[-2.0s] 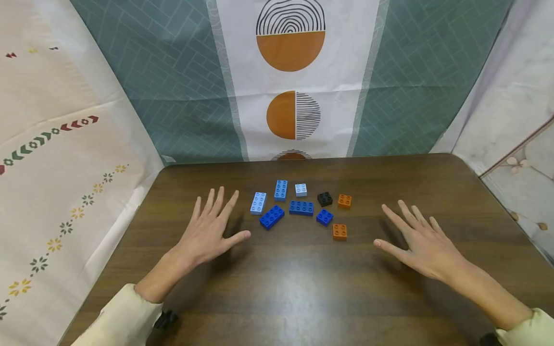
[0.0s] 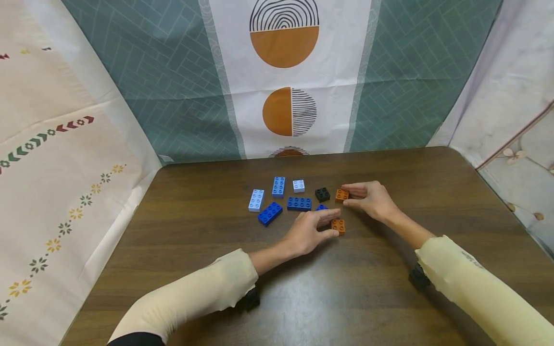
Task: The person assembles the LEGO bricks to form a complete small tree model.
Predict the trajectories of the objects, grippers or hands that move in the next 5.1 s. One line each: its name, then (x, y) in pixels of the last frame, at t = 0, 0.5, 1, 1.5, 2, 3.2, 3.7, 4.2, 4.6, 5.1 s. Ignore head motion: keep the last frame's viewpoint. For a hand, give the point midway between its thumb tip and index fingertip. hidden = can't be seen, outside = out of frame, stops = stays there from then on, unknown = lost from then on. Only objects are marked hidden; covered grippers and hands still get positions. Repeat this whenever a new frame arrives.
orange 2x2 brick: (338, 227) (338, 226) (321, 225) (297, 222) (295, 224) (302, 227) stops
orange 2x2 brick: (342, 195) (341, 194) (334, 194) (316, 218) (304, 231) (303, 236) stops
left hand: (338, 222) (337, 223) (320, 223) (294, 221) (293, 223) (300, 228) stops
right hand: (341, 195) (342, 193) (335, 196) (315, 219) (302, 229) stops

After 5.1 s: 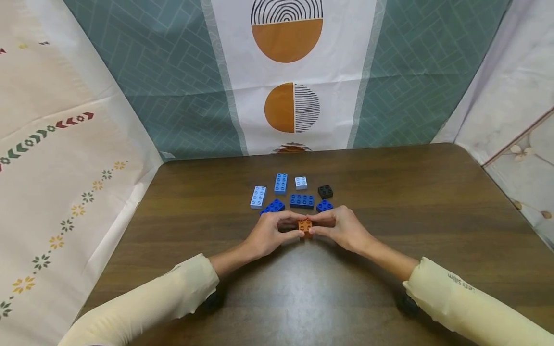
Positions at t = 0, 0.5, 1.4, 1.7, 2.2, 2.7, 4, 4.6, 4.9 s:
black 2x2 brick: (325, 191) (325, 191) (325, 191) (325, 191) (324, 192) (327, 191) (306, 221) stops
right hand: (306, 226) (307, 211) (327, 187) (325, 189) (325, 190) (326, 188) (304, 221) stops

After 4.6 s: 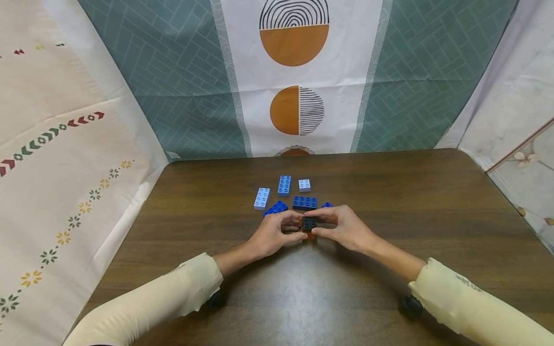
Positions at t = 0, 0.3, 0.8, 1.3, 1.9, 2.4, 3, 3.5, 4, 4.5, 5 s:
left hand: (304, 228) (304, 228) (304, 228) (305, 226) (304, 222) (304, 223) (304, 224) (304, 224) (293, 210) (263, 190) (261, 195)

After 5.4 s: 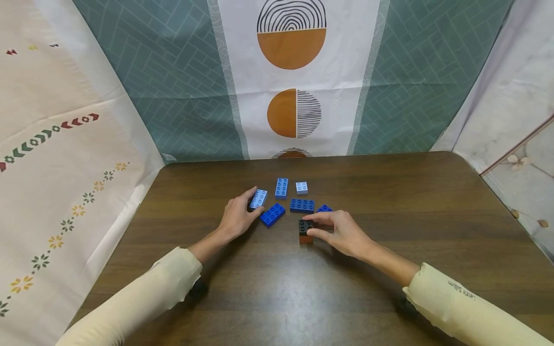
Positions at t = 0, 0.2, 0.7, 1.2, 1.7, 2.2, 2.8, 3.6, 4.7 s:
pale blue 2x4 brick: (259, 199) (258, 199) (256, 199) (258, 193) (279, 207) (289, 221) stops
left hand: (257, 197) (257, 196) (256, 197) (257, 193) (277, 208) (287, 222) (291, 225) (292, 224) (298, 224)
right hand: (304, 228) (304, 227) (304, 228) (304, 228) (304, 228) (304, 227) (304, 227) (298, 223) (304, 215)

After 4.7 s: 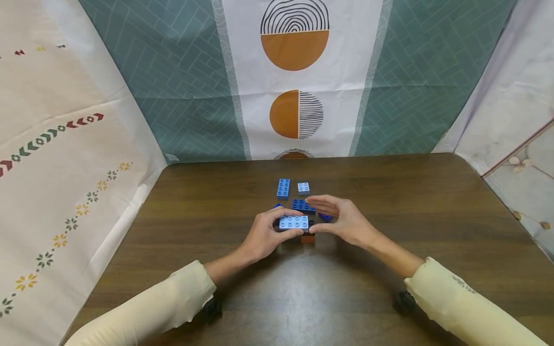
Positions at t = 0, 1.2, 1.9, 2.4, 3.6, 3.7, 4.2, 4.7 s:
dark blue 2x4 brick: (303, 206) (304, 205) (309, 201) (321, 208) (323, 223) stops
right hand: (306, 215) (304, 203) (307, 199) (321, 207) (313, 223) stops

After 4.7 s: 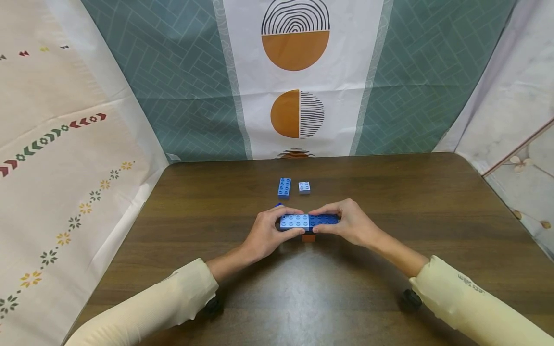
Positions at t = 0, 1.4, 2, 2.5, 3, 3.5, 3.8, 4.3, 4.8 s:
royal blue 2x4 brick: (280, 206) (280, 206) (277, 212) (276, 211) (278, 204) (290, 206) (297, 212) (304, 215) (305, 216)
left hand: (301, 224) (276, 202) (275, 212) (272, 212) (272, 207) (281, 209) (289, 214) (295, 218) (297, 218)

